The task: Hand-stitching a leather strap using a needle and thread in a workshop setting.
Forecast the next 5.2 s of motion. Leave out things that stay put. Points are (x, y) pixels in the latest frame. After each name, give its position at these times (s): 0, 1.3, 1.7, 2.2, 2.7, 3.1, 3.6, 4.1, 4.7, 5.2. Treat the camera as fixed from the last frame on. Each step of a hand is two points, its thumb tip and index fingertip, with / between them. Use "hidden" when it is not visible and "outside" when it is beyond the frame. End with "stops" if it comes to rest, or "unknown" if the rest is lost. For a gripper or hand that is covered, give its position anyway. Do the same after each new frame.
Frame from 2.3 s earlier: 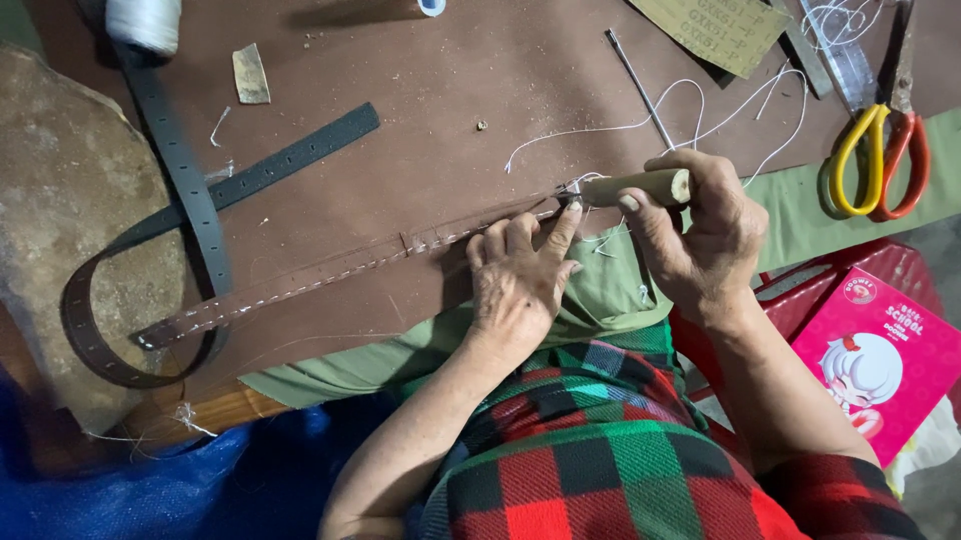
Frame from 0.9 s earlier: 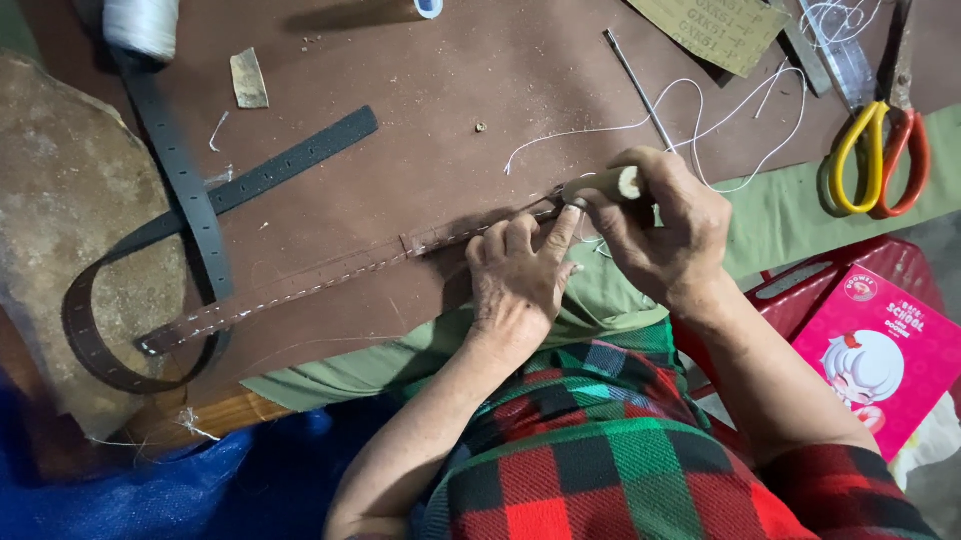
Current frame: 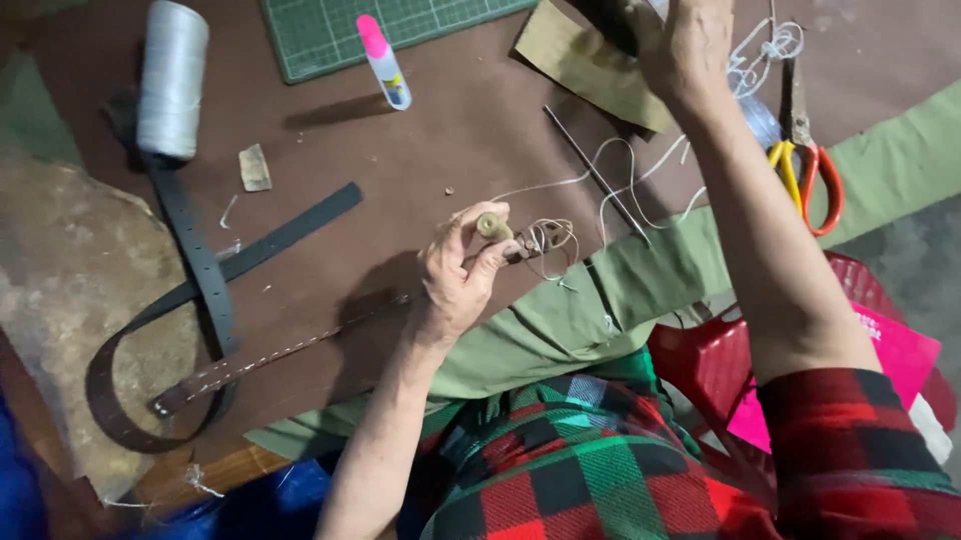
wooden-handled awl: (497, 231) (509, 238) (500, 243) (501, 248) (504, 241) (489, 231) (487, 231) (453, 227) (476, 242) (467, 228)
heavy chisel with thick brown handle: (628, 23) (927, 186) (651, 142) (551, 259) (551, 214) (549, 215) (550, 214) (548, 213) (544, 214) (551, 206)
left hand: (511, 244)/(497, 207) (518, 256)/(511, 224) (523, 254)/(512, 226) (511, 242)/(531, 230) (528, 259)/(511, 228) (526, 246)/(492, 225) (510, 243)/(507, 207) (486, 229)/(458, 206) (518, 252)/(484, 224) (491, 237)/(479, 212)
right hand: (641, 12)/outside (819, 196)/(831, 205) (623, 194)/(664, 92) (587, 286)/(532, 237) (539, 250)/(552, 214) (538, 247)/(557, 223) (537, 247)/(559, 220) (539, 246)/(563, 221) (531, 241)/(566, 218) (528, 239)/(561, 215)

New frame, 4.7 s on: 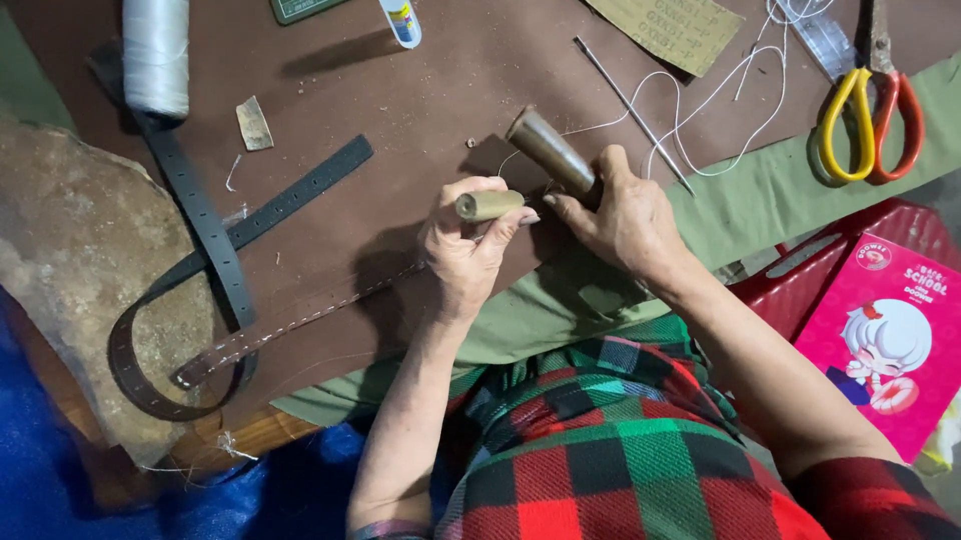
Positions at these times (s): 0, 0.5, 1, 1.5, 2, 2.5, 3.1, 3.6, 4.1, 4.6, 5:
wooden-handled awl: (493, 206) (482, 190) (480, 195) (455, 197) (462, 203) (457, 201) (466, 203) (477, 196) (558, 201) (571, 191) (560, 183)
heavy chisel with thick brown handle: (571, 170) (579, 160) (578, 161) (576, 161) (575, 164) (572, 166) (636, 96) (635, 111) stops
left hand: (540, 215)/(501, 184) (509, 200)/(496, 170) (513, 198)/(509, 177) (456, 190)/(438, 171) (478, 202)/(453, 182) (461, 200)/(436, 176) (482, 211)/(452, 182) (516, 228)/(513, 203) (574, 258)/(542, 208) (588, 261)/(561, 233) (591, 270)/(566, 214)
right hand: (555, 201)/(595, 174) (551, 198)/(590, 170) (553, 200)/(593, 171) (557, 200)/(595, 170) (555, 201)/(594, 175) (556, 207)/(596, 178) (634, 117)/(653, 77) (510, 245)/(445, 200) (578, 225)/(543, 181) (552, 214)/(584, 181) (561, 196)/(557, 156)

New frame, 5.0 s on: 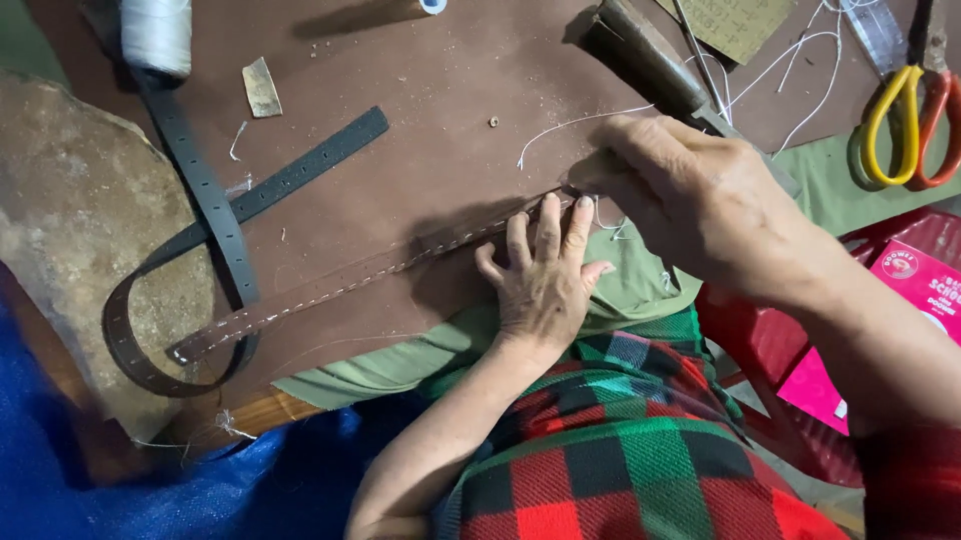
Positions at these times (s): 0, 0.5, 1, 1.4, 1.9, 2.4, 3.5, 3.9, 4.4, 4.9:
wooden-handled awl: (601, 168) (604, 162) (601, 175) (603, 180) (611, 174) (619, 175) (600, 183) (582, 181) (576, 180) (575, 180)
right hand: (599, 182)/(600, 137) (618, 155)/(623, 115) (607, 200)/(594, 154) (590, 212)/(584, 171) (592, 197)/(599, 155) (593, 189)/(608, 165) (642, 155)/(675, 197) (591, 142)/(609, 200) (581, 137)/(600, 197) (581, 136)/(602, 193)

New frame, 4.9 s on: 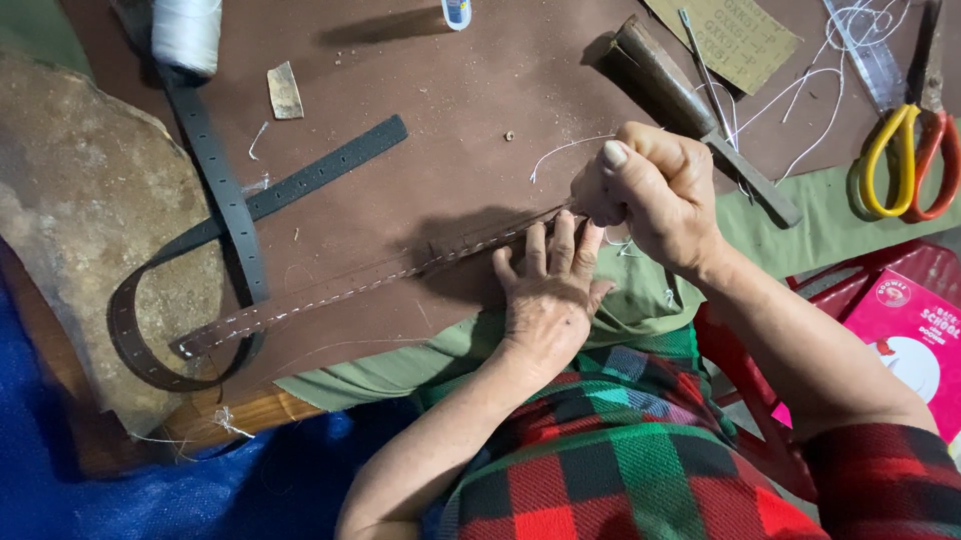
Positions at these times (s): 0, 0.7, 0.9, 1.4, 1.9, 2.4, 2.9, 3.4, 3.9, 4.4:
wooden-handled awl: (596, 189) (593, 192) (592, 192) (574, 201) (588, 201) (581, 198) (570, 222) (574, 210) (569, 215) (558, 190)
heavy chisel with thick brown handle: (691, 114) (691, 114) (691, 114) (691, 114) (691, 114) (691, 105) (667, 236) (666, 222) (824, 29) (715, 96)
left hand: (611, 282)/(593, 219) (611, 283)/(594, 219) (611, 284)/(594, 219) (608, 256)/(552, 214) (618, 224)/(588, 189) (600, 217)/(589, 178) (589, 222)/(603, 190) (591, 227)/(576, 197) (583, 223)/(571, 197) (558, 203)/(581, 163)
right hand: (605, 147)/(621, 204) (597, 149)/(616, 208) (591, 149)/(610, 208) (559, 162)/(569, 213) (599, 173)/(577, 137) (685, 131)/(717, 106) (673, 265)/(661, 194) (695, 275)/(698, 193) (807, 97)/outside (588, 232)/(539, 181)

